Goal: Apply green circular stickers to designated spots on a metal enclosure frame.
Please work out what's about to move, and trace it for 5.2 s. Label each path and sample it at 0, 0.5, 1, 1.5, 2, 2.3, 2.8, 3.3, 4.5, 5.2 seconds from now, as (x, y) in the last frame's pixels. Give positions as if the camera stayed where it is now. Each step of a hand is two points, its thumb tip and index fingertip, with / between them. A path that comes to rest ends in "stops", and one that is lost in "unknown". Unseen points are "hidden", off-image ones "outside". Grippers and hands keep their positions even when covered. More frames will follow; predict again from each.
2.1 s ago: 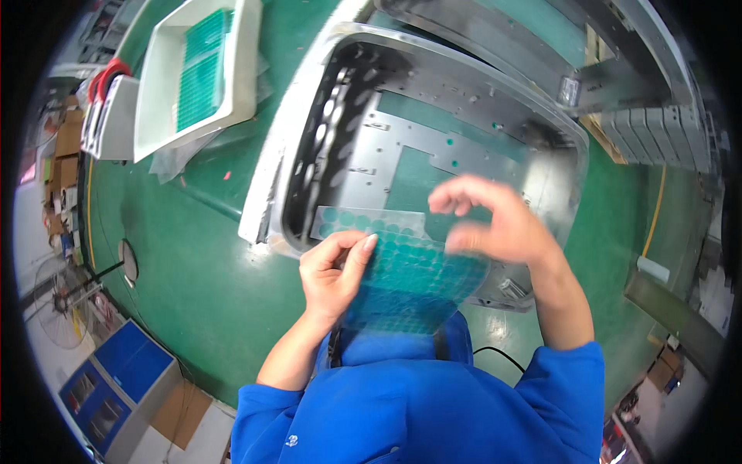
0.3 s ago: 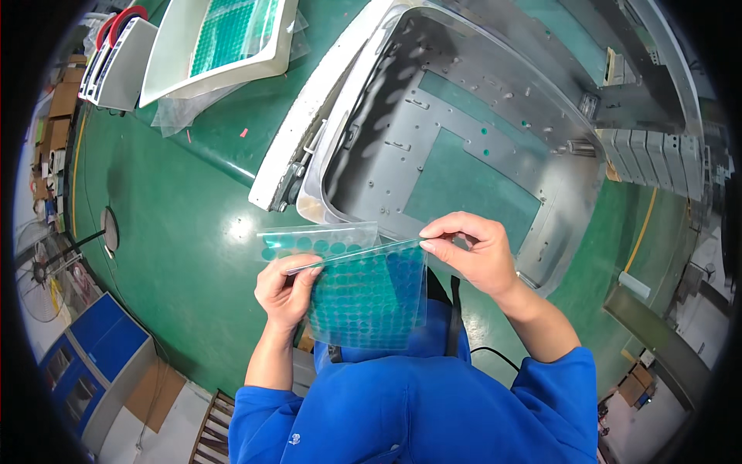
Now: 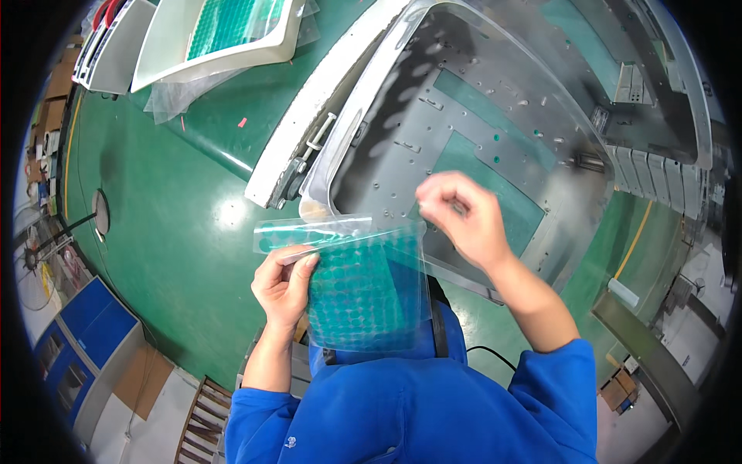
clear sheets of green dot stickers: (359, 285) (364, 298) (367, 297) (370, 298) (376, 306) (396, 311) (406, 309) (346, 292) (350, 295) (361, 289)
green circular sticker: (417, 201) (412, 163) stops
green circular sticker: hidden hidden hidden hidden hidden hidden (469, 276) (460, 238) (453, 239) (448, 239)
left hand: (312, 257)/(307, 251) (323, 273)/(318, 266) (328, 272)/(322, 266) (329, 274)/(324, 268) (333, 279)/(326, 273) (355, 272)/(343, 269) (365, 276)/(355, 272) (284, 267)/(276, 258) (291, 272)/(281, 261) (294, 266)/(282, 249)
right hand: (427, 208)/(430, 203) (422, 165)/(421, 163) (419, 162)/(423, 162) (416, 167)/(424, 162) (432, 286)/(426, 255) (454, 286)/(453, 272) (472, 280)/(470, 273) (461, 237)/(461, 235) (456, 238)/(456, 235) (450, 235)/(457, 224)

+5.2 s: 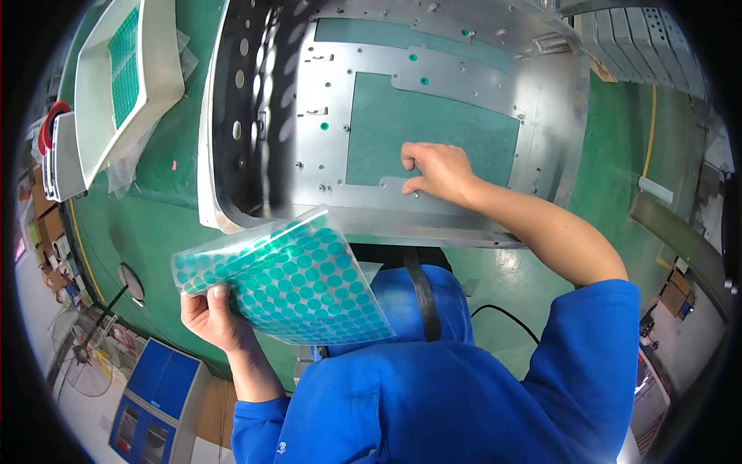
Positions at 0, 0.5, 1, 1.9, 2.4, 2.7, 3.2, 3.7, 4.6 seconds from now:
clear sheets of green dot stickers: (296, 282) (416, 145) (406, 94) (382, 70) (383, 73) (383, 73) (384, 74) (380, 72) (157, 286)
metal enclosure frame: (400, 95) (400, 95) (400, 95) (400, 95) (400, 95) (400, 95) (400, 95) (406, 106) (416, 350)
green circular sticker: hidden hidden (494, 93) (503, 167) (504, 166) (502, 167) (500, 168) hidden hidden
left hand: (217, 281)/(206, 269) (331, 89)/(297, 90) (385, 28)/(372, 20) (372, 2)/outside (376, 3)/outside (376, 3)/outside (375, 6)/(365, 0) (357, 5)/(341, 2) (93, 284)/(93, 259)
right hand: (412, 184)/(415, 170) (516, 120)/(524, 93) (497, 109)/(509, 105) (504, 166)/(505, 168) (504, 165)/(506, 167) (503, 166)/(503, 168) (498, 170)/(502, 175) (482, 169)/(504, 168) (452, 330)/(499, 283)

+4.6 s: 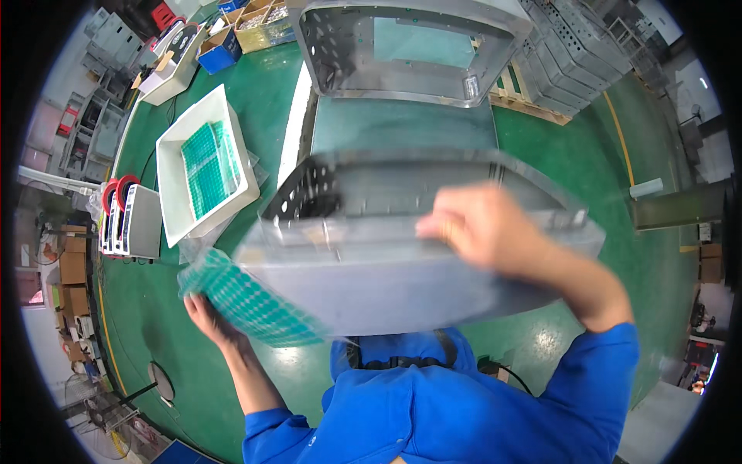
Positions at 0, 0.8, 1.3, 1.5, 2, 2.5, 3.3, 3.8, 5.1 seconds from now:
clear sheets of green dot stickers: (249, 302) (270, 136) (383, 157) (395, 182) (401, 190) (403, 182) (406, 184) (405, 183) (457, 198)
metal enclosure frame: (417, 244) (410, 191) stops
green circular sticker: hidden hidden hidden hidden hidden (408, 142) (425, 121) (425, 121) (422, 111)
left hand: (196, 285)/(196, 274) (294, 139)/(298, 143) (357, 149)/(351, 148) (381, 161)/(375, 159) (388, 164)/(384, 166) (391, 155)/(388, 161) (384, 156)/(383, 160) (383, 155)/(383, 158) (440, 159)/(436, 164)
right hand: (429, 233)/(448, 222) (509, 159)/(495, 165) (468, 122)/(459, 95) (414, 160)/(409, 145) (419, 153)/(417, 148) (419, 142)/(420, 137) (432, 119)/(431, 120) (431, 119)/(433, 120) (512, 163)/(512, 163)

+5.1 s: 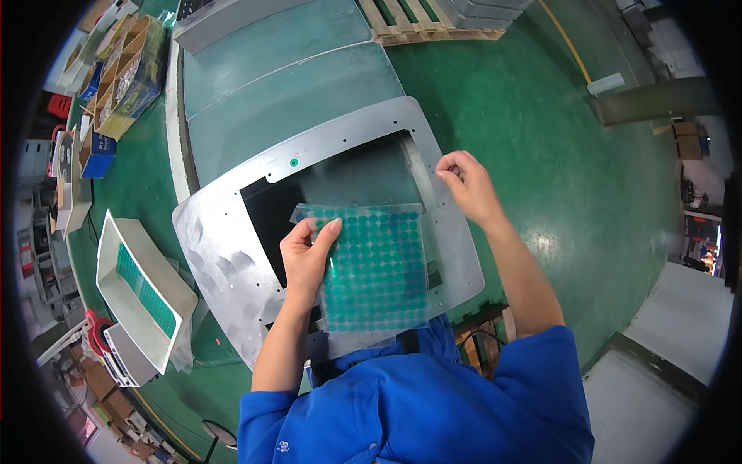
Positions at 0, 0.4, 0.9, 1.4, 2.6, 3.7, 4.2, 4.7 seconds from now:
clear sheets of green dot stickers: (373, 267) (370, 271) (372, 273) (360, 312) hidden (333, 373) (337, 368) (339, 367)
green circular sticker: hidden hidden hidden hidden (348, 251) (336, 268) stops
green circular sticker: hidden hidden hidden hidden hidden (326, 333) (346, 272) (347, 268)
left hand: (337, 223)/(335, 229) (331, 228)/(329, 236) (332, 228)/(329, 239) (317, 281)/(315, 284) unknown
right hand: (439, 173)/(439, 172) (436, 166)/(436, 166) (437, 166)/(436, 165) (408, 196)/(407, 180) (355, 248)/(356, 245) (335, 337)/(332, 332) (353, 275)/(353, 272) (351, 269)/(352, 267)

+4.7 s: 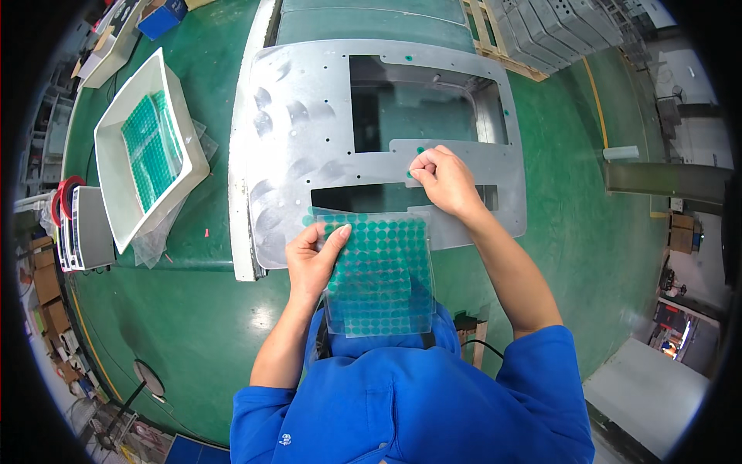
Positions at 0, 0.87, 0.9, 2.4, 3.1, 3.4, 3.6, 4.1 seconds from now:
clear sheets of green dot stickers: (377, 273) (401, 291) (404, 291) (380, 278) (332, 214) (333, 212) (331, 211) (328, 217)
green circular sticker: hidden (412, 244) (415, 245) hidden hidden (447, 207) stops
green circular sticker: hidden hidden hidden hidden (328, 120) (336, 108) stops
left hand: (346, 230)/(345, 228) (388, 252)/(386, 254) (392, 252)/(390, 254) (358, 239)/(356, 235) (302, 174)/(301, 177) (302, 176)/(302, 180) (301, 174)/(301, 176) (295, 182)/(297, 185)
right hand: (417, 173)/(417, 173) (421, 247)/(421, 240) (425, 247)/(426, 241) (426, 207)/(424, 197) (336, 119)/(336, 114) (343, 105)/(344, 104) stops

